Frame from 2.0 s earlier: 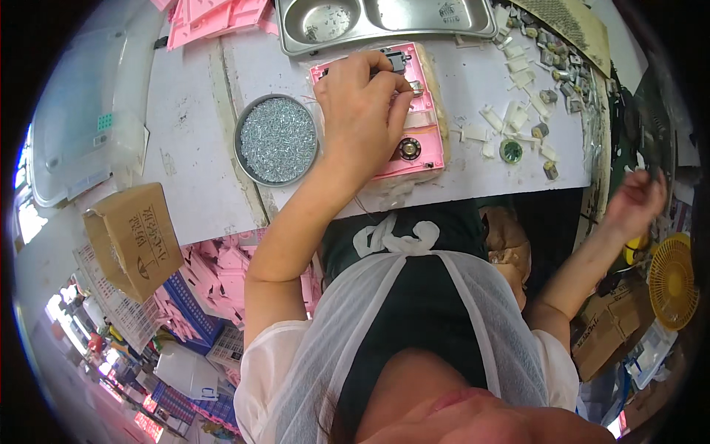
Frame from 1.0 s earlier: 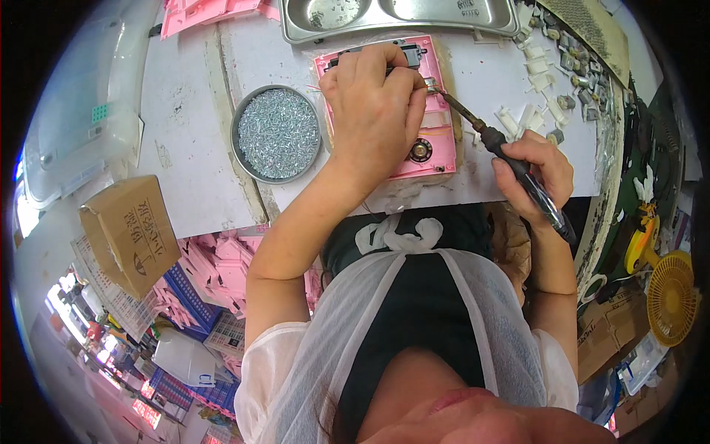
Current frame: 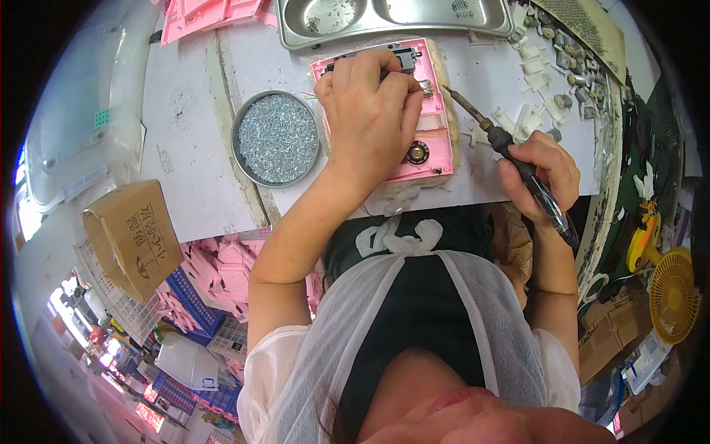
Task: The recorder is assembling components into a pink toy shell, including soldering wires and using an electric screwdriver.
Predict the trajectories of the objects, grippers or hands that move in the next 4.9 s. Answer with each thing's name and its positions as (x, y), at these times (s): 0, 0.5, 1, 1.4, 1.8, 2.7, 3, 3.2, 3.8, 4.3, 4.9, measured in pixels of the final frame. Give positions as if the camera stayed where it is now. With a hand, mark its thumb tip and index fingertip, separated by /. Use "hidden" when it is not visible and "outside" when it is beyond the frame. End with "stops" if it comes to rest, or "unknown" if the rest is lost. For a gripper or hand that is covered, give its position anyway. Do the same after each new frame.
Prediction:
black soldering iron: (517, 162) (512, 154) (506, 149) (513, 151) (521, 150) (512, 105) (431, 60) (429, 60) (424, 67) (493, 134) (478, 136)
thin red and black wires: hidden hidden hidden hidden hidden (370, 86) (399, 92) (396, 92) (391, 93) (383, 77) (382, 79)
left hand: (415, 99)/(410, 91) (418, 95)/(410, 88) (418, 93)/(413, 86) (418, 91)/(412, 86) (419, 92)/(412, 86) (378, 88)/(373, 77) (395, 94)/(387, 91) (386, 94)/(379, 88) (386, 96)/(388, 98) (379, 88)/(370, 91) (380, 87)/(370, 90)
right hand: (499, 160)/(514, 146) (493, 153)/(507, 138) (488, 149)/(500, 134) (496, 150)/(511, 136) (502, 148)/(517, 134) (491, 115)/(503, 81) (413, 87)/(409, 32) (410, 82)/(403, 31) (401, 87)/(397, 41) (472, 136)/(482, 111) (459, 137)/(457, 116)

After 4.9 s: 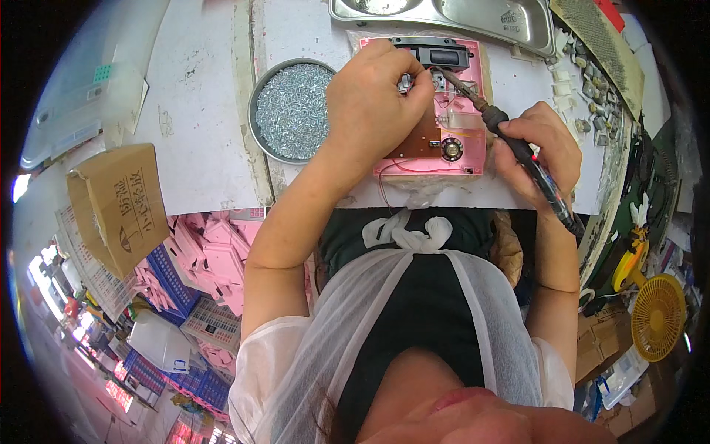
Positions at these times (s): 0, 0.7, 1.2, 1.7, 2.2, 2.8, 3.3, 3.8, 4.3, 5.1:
black soldering iron: (517, 144) (525, 137) (520, 130) (556, 152) (519, 129) (524, 121) (578, 157) (584, 156) (600, 167) (543, 201)
thin red and black wires: (428, 70) (429, 70) (420, 74) (420, 73) (419, 73) (420, 73) (418, 73) stops
left hand: (425, 78)/(414, 78) (424, 76)/(413, 76) (424, 77)/(413, 77) (425, 75)/(412, 78) (423, 75)/(411, 78) (424, 74)/(411, 75) (423, 74)/(410, 76) (417, 76)/(402, 75) (458, 134)/(458, 125) (445, 137)/(445, 130)
right hand: (497, 142)/(504, 123) (509, 137)/(513, 117) (502, 132)/(507, 109) (538, 151)/(549, 132) (501, 129)/(505, 108) (503, 122)/(508, 101) (565, 154)/(577, 134) (576, 154)/(588, 137) (579, 167)/(595, 148) (527, 201)/(534, 184)

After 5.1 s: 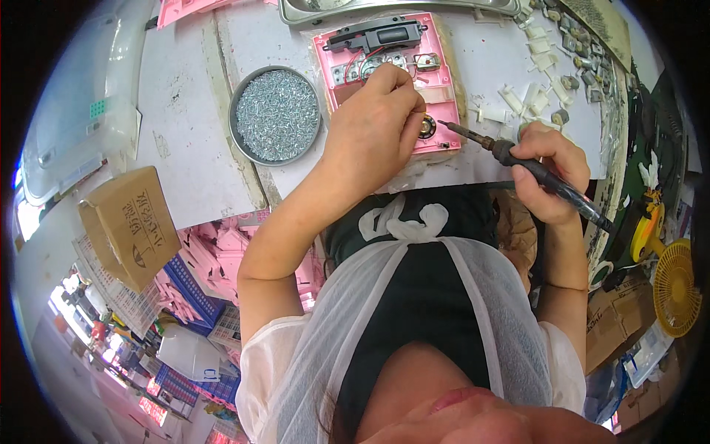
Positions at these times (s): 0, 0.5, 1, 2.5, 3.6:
black soldering iron: (531, 168) (522, 161) (539, 170) (686, 189) hidden
left hand: (418, 116)/(416, 109) (419, 116)/(418, 109) (417, 122)/(425, 112) (409, 125)/(420, 114) (406, 78)/(410, 60)
right hand: (514, 169)/(518, 149) (504, 163)/(508, 144) (522, 171)/(526, 152) (686, 170)/(684, 169) (447, 124)/(456, 98)

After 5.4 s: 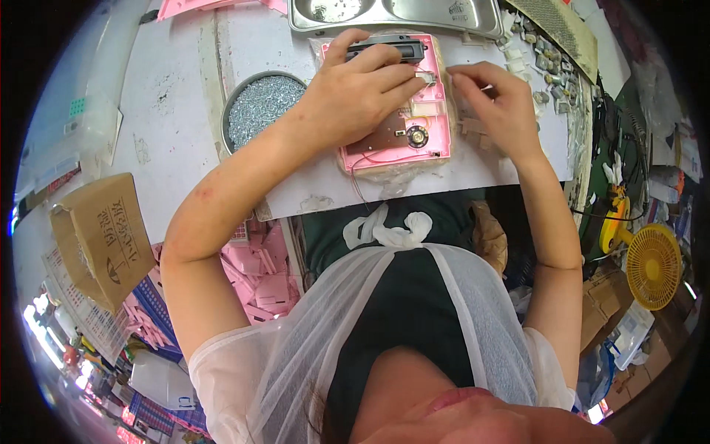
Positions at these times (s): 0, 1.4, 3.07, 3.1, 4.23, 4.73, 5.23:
pink plastic shell cover: hidden hidden (503, 85) (517, 87) (387, 99) stops
left hand: (395, 97)/(422, 82) (386, 153)/(409, 91) (398, 124)/(394, 68) (407, 128)/(407, 72) (347, 117)/(324, 82) (310, 112)/(295, 106) (268, 101)/(257, 109)
right hand: (452, 84)/(448, 76) (610, 40)/(610, 40) (547, 110)/(550, 74) (566, 117)/(568, 84) (429, 126)/(430, 84) (472, 92)/(465, 61) unknown

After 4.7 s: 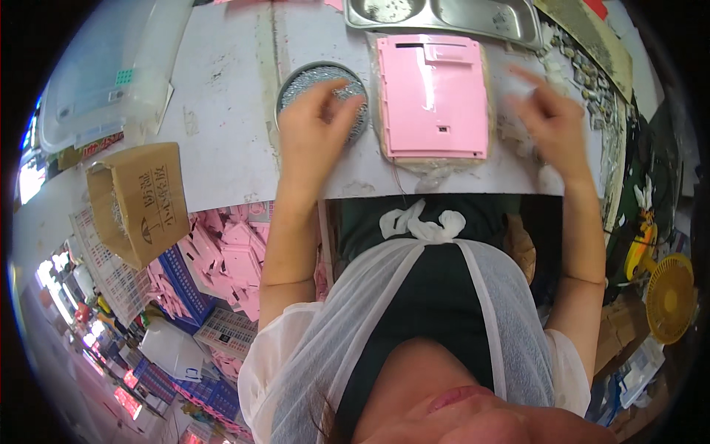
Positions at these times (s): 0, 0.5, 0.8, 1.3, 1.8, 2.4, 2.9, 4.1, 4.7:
grey electric screwdriver: hidden outside (606, 80) (614, 168) (609, 135) (629, 190) (605, 211) (627, 135) (647, 166)
left hand: (361, 102)/(346, 96) (321, 88)/(310, 95) (336, 93)/(327, 96) (430, 153)/(428, 143) (363, 101)/(352, 87) (311, 79)/(294, 93) (458, 157)/(454, 147) (314, 82)/(306, 89) (460, 124)/(464, 118)

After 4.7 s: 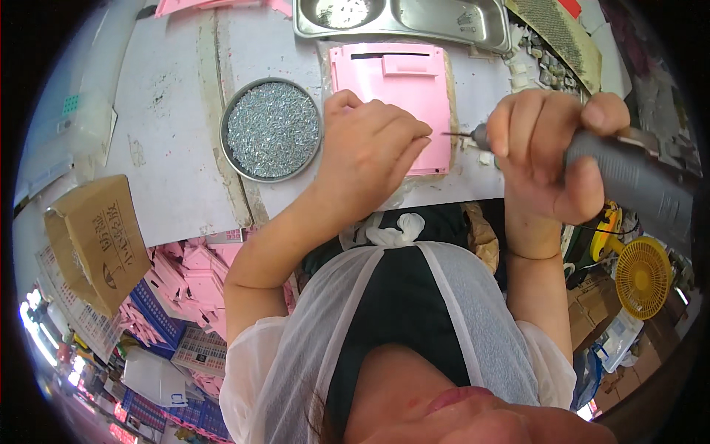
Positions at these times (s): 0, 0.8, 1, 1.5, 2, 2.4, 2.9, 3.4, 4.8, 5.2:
grey electric screwdriver: (616, 172) (562, 37) (588, 51) outside outside outside outside (448, 34) (476, 190) (469, 190)
left hand: (418, 140)/(422, 134) (383, 106)/(369, 106) (387, 108)/(385, 102) (337, 100)/(326, 89) (289, 103)/(277, 110) (310, 117)/(301, 116) (303, 123)/(294, 128) (344, 124)/(335, 118) (354, 164)/(344, 163) (332, 162)/(325, 142)
right hand: (582, 174)/(588, 108) (476, 22)/(478, 1) (512, 28)/outside (401, 11)/outside (331, 4)/outside (365, 4)/outside (322, 12)/outside (352, 79)/(331, 10) (378, 204)/(380, 132) (362, 204)/(363, 163)

